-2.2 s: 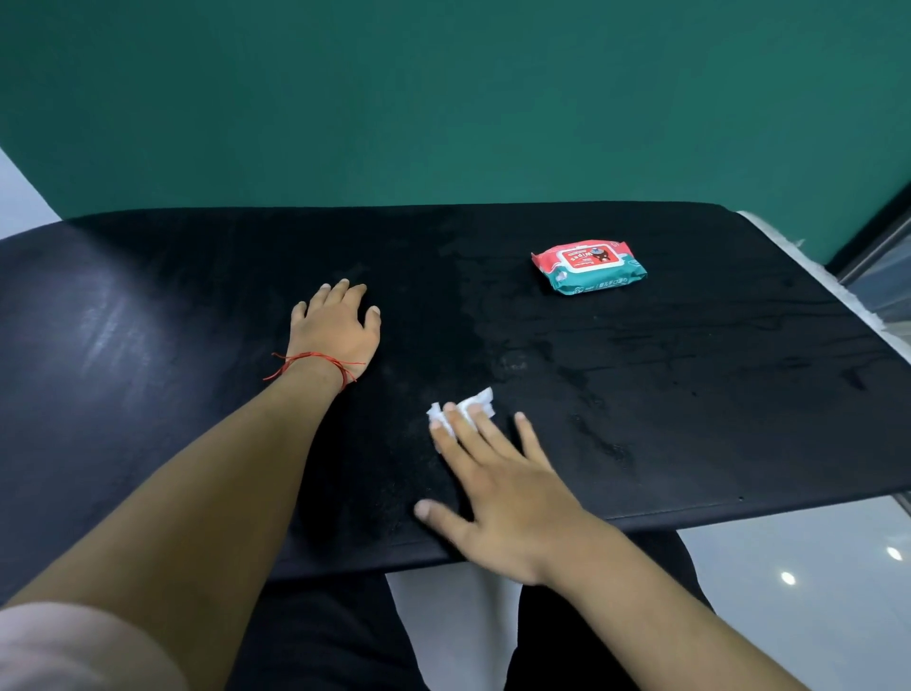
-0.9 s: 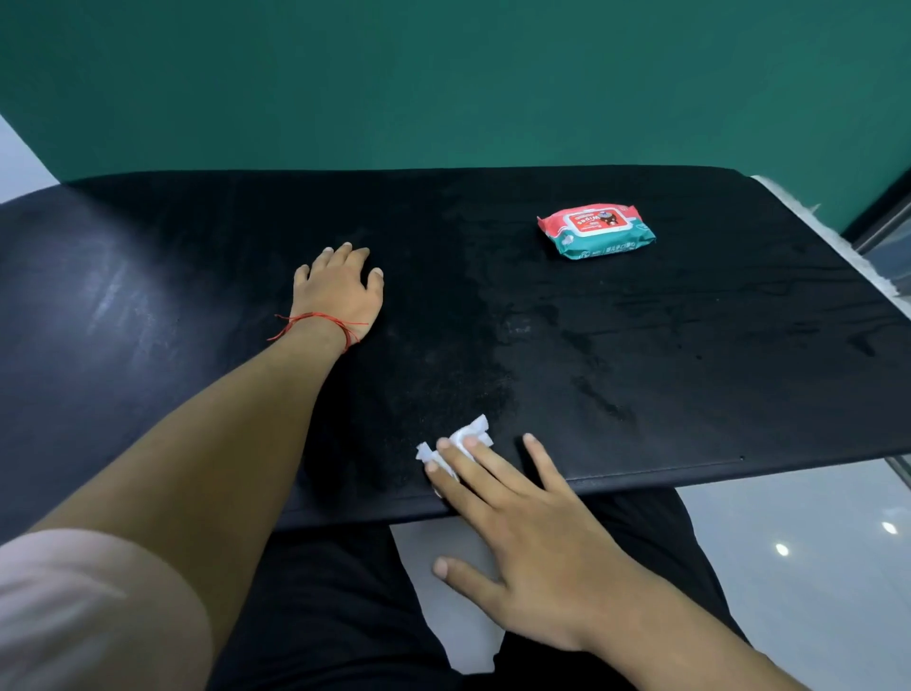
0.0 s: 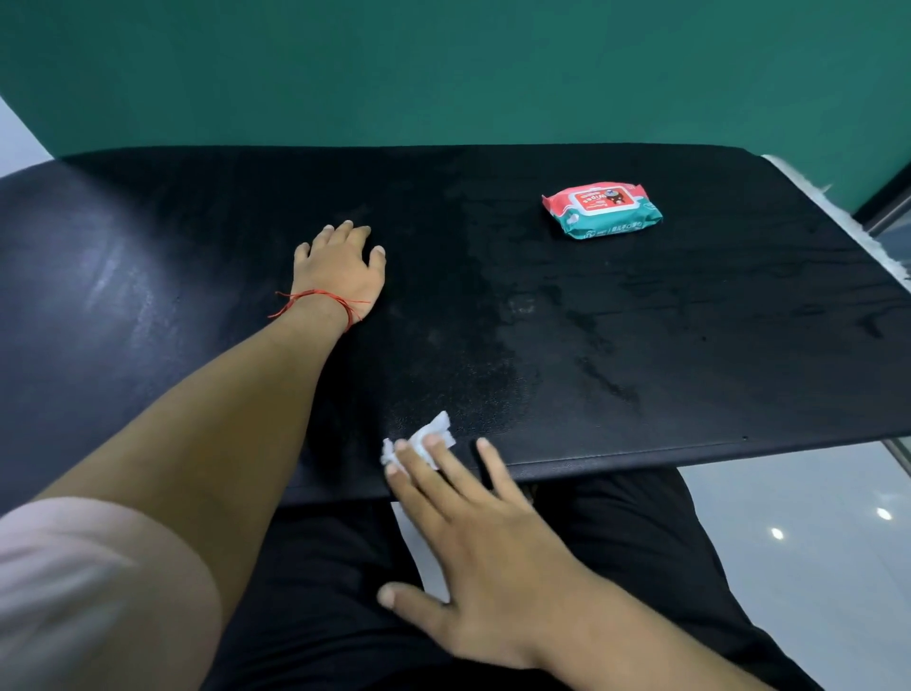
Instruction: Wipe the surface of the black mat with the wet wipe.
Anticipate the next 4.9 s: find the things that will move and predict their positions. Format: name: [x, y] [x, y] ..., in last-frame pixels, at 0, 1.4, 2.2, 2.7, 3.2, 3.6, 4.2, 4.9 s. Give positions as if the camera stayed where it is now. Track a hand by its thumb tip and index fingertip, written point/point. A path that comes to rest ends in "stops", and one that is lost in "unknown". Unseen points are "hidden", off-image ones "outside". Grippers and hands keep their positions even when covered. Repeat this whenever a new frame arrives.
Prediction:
white wet wipe: [419, 442] [469, 456] [509, 423] [494, 439] [541, 409] [670, 309] [651, 341] [403, 468]
left hand: [375, 247]/[362, 230] [374, 245]/[362, 229] [334, 258]/[326, 231] [326, 262]/[315, 237] stops
right hand: [382, 588]/[393, 454] [449, 543]/[456, 447] [473, 494]/[482, 416] [480, 503]/[451, 459] [523, 402]/[514, 394] [614, 382]/[570, 344] [657, 362]/[640, 334] [429, 474]/[405, 470]

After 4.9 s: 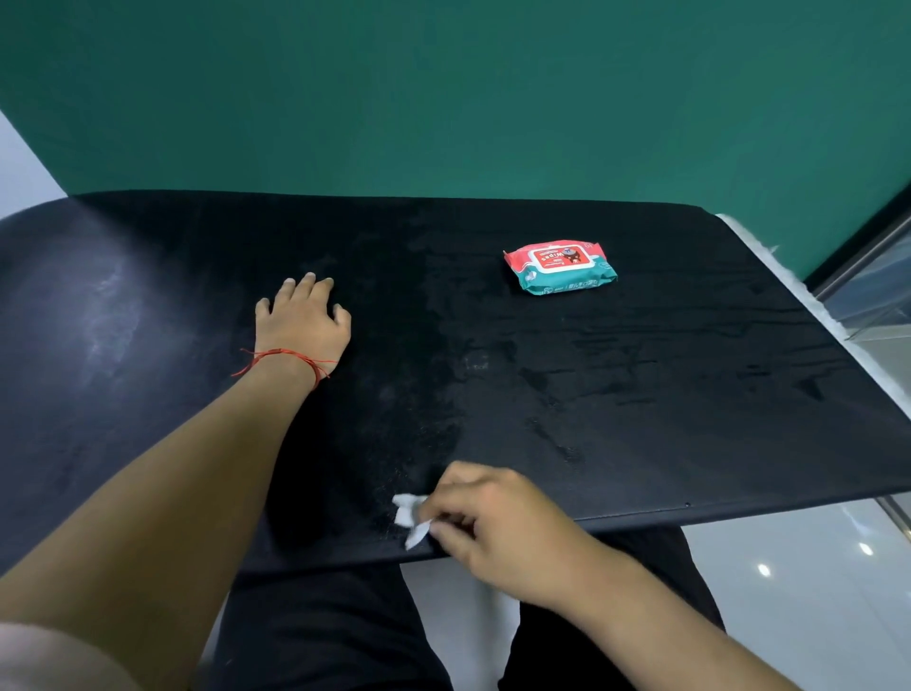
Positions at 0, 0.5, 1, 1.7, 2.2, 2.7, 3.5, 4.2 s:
white wet wipe: [413, 517] [400, 560] [413, 532] [476, 497] [456, 437] [439, 409] [460, 377] [452, 365]
right hand: [438, 523]/[414, 519] [432, 556]/[415, 568] [436, 531]/[430, 538] [502, 497]/[495, 505] [487, 436]/[465, 446] [458, 408]/[448, 414] [476, 378]/[467, 381] [455, 362]/[449, 361]

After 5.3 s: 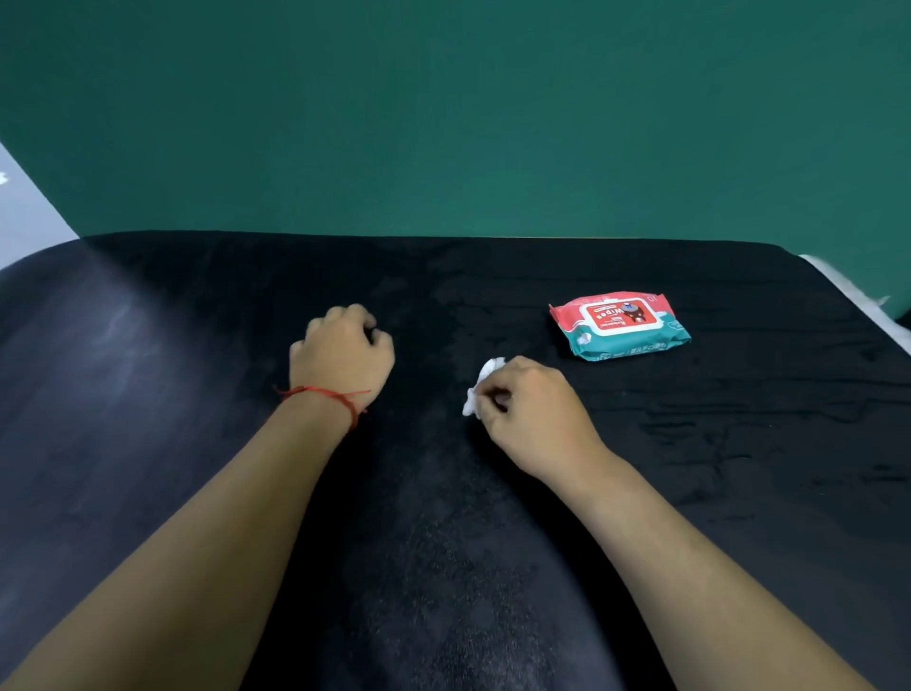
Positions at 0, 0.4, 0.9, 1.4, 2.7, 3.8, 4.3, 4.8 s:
white wet wipe: [483, 386] [494, 376] [484, 392] [461, 380] [473, 326] [449, 322] [435, 313] [439, 275]
left hand: [376, 332]/[372, 325] [395, 309]/[402, 309] [399, 303]/[404, 302] [391, 297]/[398, 294] [383, 302]/[393, 290] [375, 314]/[388, 285] stops
right hand: [492, 398]/[476, 412] [502, 378]/[492, 382] [488, 403]/[485, 412] [469, 381]/[464, 381] [480, 322]/[475, 328] [450, 318]/[445, 316] [429, 308]/[433, 310] [445, 269]/[437, 272]

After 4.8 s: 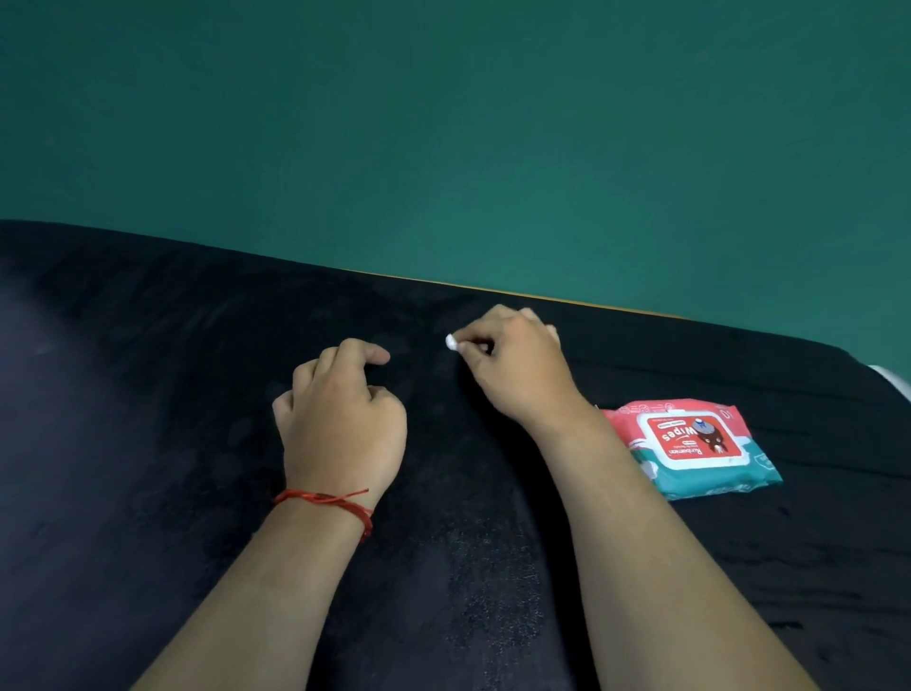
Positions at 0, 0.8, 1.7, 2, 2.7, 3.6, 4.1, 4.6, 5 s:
white wet wipe: [453, 342] [459, 366] [476, 291] [437, 329] [429, 320] [488, 392] [489, 386] [516, 330] [523, 304]
right hand: [461, 336]/[449, 337] [457, 360]/[460, 363] [474, 286]/[476, 296] [439, 324]/[440, 327] [429, 315]/[433, 319] [484, 389]/[488, 391] [484, 390]/[488, 386] [535, 318]/[517, 320] [533, 301]/[519, 307]

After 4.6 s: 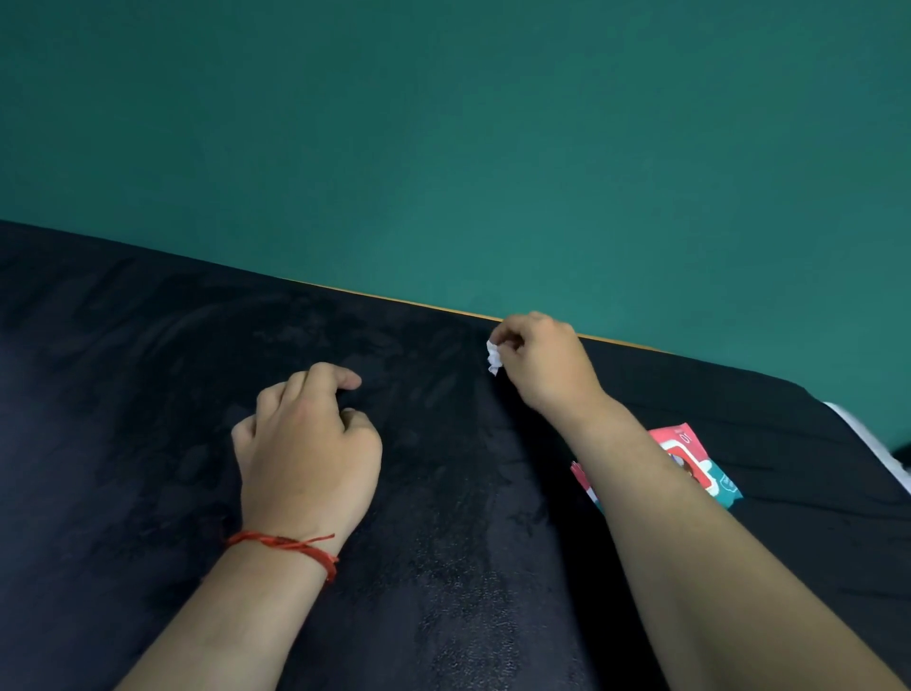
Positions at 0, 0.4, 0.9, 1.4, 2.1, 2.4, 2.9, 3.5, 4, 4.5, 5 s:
white wet wipe: [494, 356] [502, 330] [499, 328] [498, 358] [521, 365] [471, 398] [492, 405] [501, 435] [534, 470] [500, 591] [522, 506]
right hand: [513, 345]/[496, 346] [511, 328]/[497, 332] [518, 332]/[498, 333] [522, 364]/[496, 360] [542, 370]/[517, 364] [492, 403]/[468, 400] [512, 408]/[488, 405] [523, 437]/[497, 433] [569, 495]/[540, 481] [531, 598]/[499, 594] [551, 514]/[523, 507]

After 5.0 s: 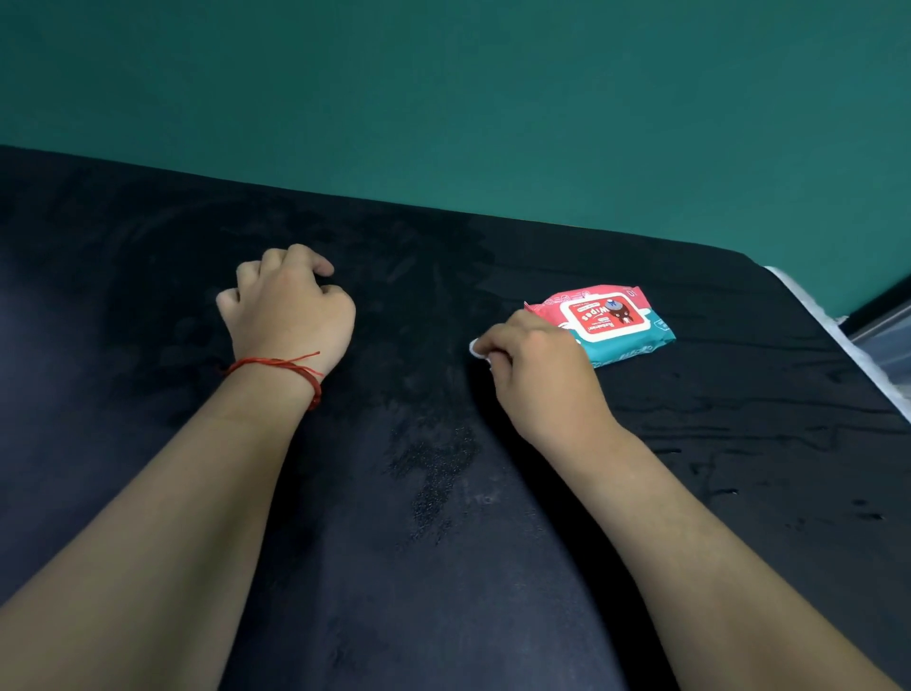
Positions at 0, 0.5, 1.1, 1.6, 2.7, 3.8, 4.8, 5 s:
white wet wipe: [477, 349] [480, 441] [484, 468] [516, 447] [497, 543] outside outside [520, 688]
left hand: [319, 288]/[327, 265] [356, 310]/[332, 283] [400, 615]/[433, 511] [404, 509]/[394, 410] [394, 484]/[391, 402] stops
right hand: [501, 353]/[478, 349] [508, 447]/[476, 444] [517, 476]/[481, 478] [537, 452]/[510, 443] [532, 557]/[495, 554] outside outside outside

